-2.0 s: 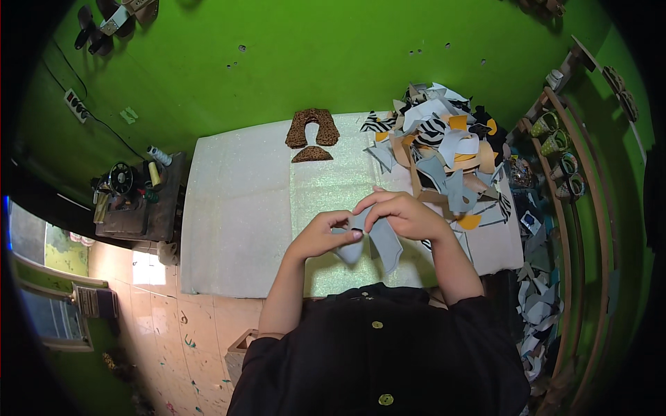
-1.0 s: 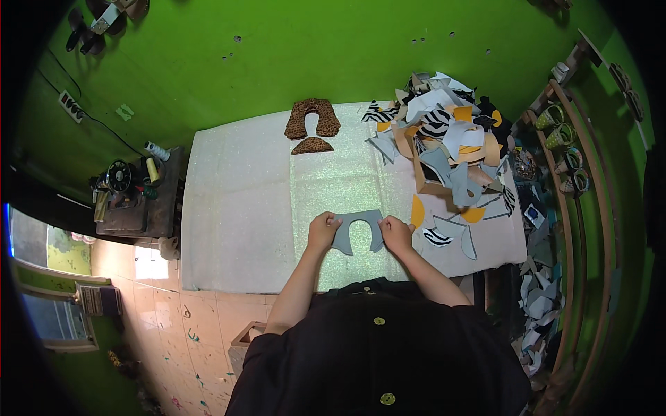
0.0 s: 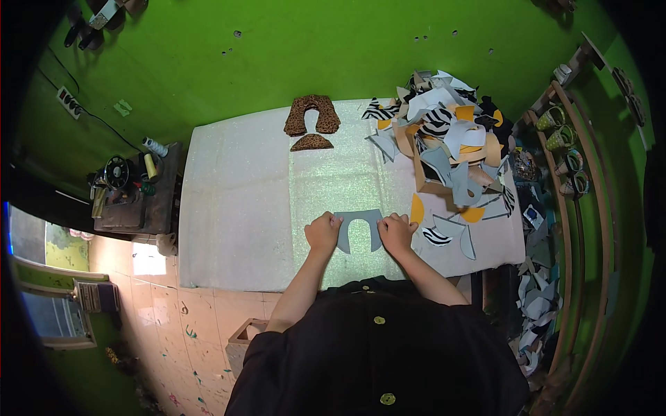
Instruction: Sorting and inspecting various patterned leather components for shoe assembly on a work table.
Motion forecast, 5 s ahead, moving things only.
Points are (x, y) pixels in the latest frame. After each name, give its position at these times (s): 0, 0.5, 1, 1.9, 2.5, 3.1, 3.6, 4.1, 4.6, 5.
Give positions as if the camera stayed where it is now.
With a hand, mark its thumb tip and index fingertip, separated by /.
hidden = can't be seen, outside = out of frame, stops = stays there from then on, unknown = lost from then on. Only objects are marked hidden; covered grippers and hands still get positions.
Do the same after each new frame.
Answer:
grey U-shaped leather piece: (437, 160) (437, 160) (437, 160) (374, 203) (360, 237) (355, 209) (358, 213) (369, 214) stops
grey U-shaped leather piece: (462, 183) (462, 183) (462, 183) (462, 183) (462, 183) (462, 183) (462, 183) (462, 179) (422, 189) (404, 223)
left hand: (343, 220)/(333, 224) (347, 232)/(342, 215) (348, 229)/(342, 210) (377, 220)/(371, 188) (356, 227)/(348, 221) (335, 205)/(331, 207) (343, 213)/(334, 214) (354, 233)/(349, 211) (393, 238)/(388, 210) (379, 231)/(383, 218)
right hand: (380, 224)/(384, 229) (375, 229)/(378, 213) (409, 207)/(418, 190) (390, 215)/(378, 206) (374, 238)/(363, 221) (373, 209)/(377, 208) (370, 217)/(378, 209) (434, 199)/(451, 185) (424, 199)/(424, 199) (393, 223)/(405, 203)

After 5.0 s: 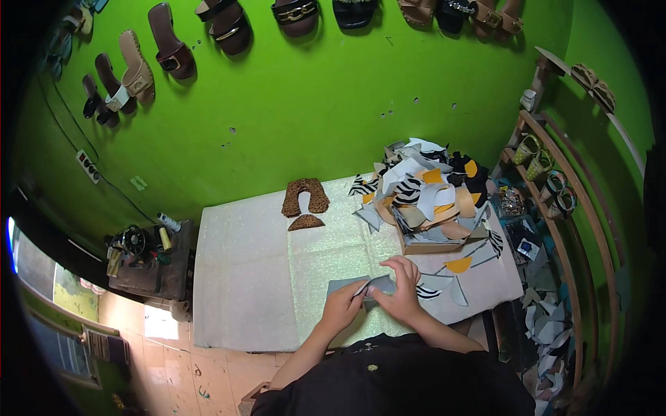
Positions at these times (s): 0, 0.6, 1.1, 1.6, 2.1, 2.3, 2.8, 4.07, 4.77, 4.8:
grey U-shaped leather piece: (375, 285) (337, 292) (337, 272) (341, 272) (349, 276) stops
left hand: (364, 294)/(368, 283) (343, 308)/(342, 311) (333, 297)/(333, 303) (333, 291)/(330, 292) (347, 303)/(343, 285) (347, 302)/(342, 285) (358, 300)/(354, 281) (361, 290)/(361, 279) (383, 280)/(387, 273) (387, 278)/(391, 271)
right hand: (374, 286)/(381, 268) (354, 302)/(354, 279) (365, 284)/(372, 286) (367, 286)/(373, 292) (360, 302)/(359, 285) (364, 287)/(363, 272) (428, 172)/(423, 168) (449, 241)/(451, 232) (468, 230)/(471, 232) (468, 230)/(470, 231)

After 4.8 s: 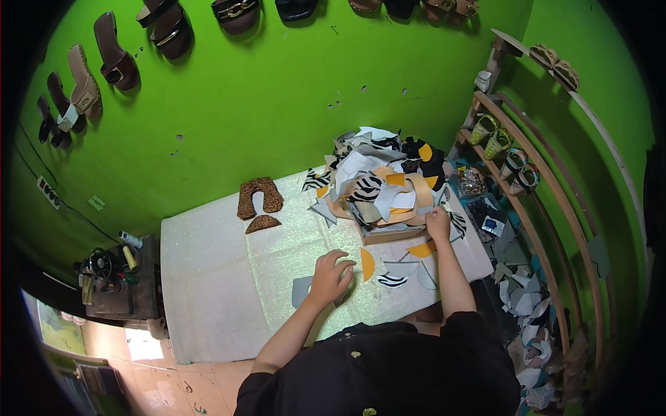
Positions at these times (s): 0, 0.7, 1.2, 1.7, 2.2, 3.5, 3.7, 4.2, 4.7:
grey U-shaped leather piece: (426, 211) (429, 150) (324, 237) (301, 290) (310, 281) (322, 283) stops
left hand: (349, 272)/(352, 264) (372, 239)/(371, 226) (315, 257)/(320, 254) (308, 286)/(308, 274) (304, 282)/(299, 283) (311, 292)/(304, 275) (311, 292)/(302, 275) (313, 291)/(306, 278) (326, 277)/(329, 271)
right hand: (428, 214)/(430, 214) (435, 164)/(435, 163) (364, 225)/(365, 217) (327, 287)/(326, 281) (324, 276)/(328, 272) (331, 295)/(330, 271) (332, 294)/(329, 274) (337, 281)/(338, 268) (418, 221)/(425, 211)

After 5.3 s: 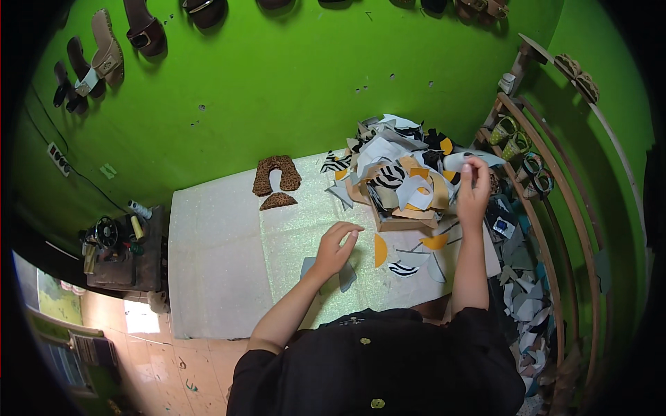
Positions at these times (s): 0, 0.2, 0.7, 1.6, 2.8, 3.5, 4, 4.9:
grey U-shaped leather piece: (468, 161) (407, 174) (296, 262) (316, 258) (316, 256) (334, 262) stops
left hand: (355, 234)/(361, 230) (344, 215)/(364, 213) (328, 243)/(334, 237) (315, 262)/(317, 269) (310, 268)/(300, 263) (323, 273)/(319, 257) (313, 261)/(310, 247) (313, 249)/(318, 242)
right hand: (463, 169)/(460, 166) (384, 225)/(382, 220) (335, 265)/(339, 246) (337, 256)/(342, 254) (342, 268)/(345, 255) (336, 281)/(336, 261) (424, 211)/(424, 205) (445, 167)/(450, 170)

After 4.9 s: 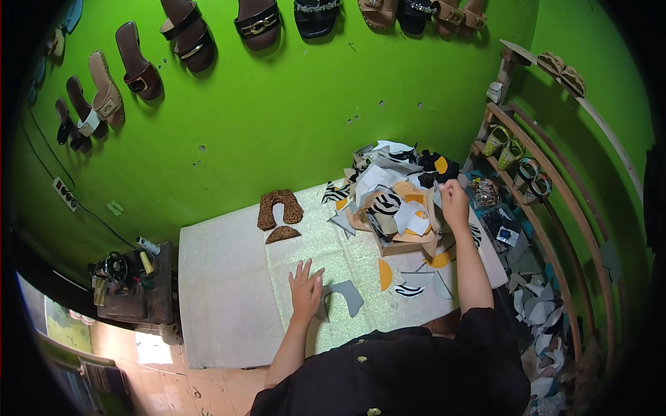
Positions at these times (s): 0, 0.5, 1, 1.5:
grey U-shaped leather piece: (441, 194) (381, 204) (341, 259) (335, 290)
left hand: (319, 279)/(324, 272) (337, 259)/(326, 239) (326, 276)/(330, 276) (326, 297)/(320, 292)
right hand: (441, 187)/(446, 190) (400, 203)/(404, 195) (371, 261)/(369, 245) (344, 299)/(347, 296)

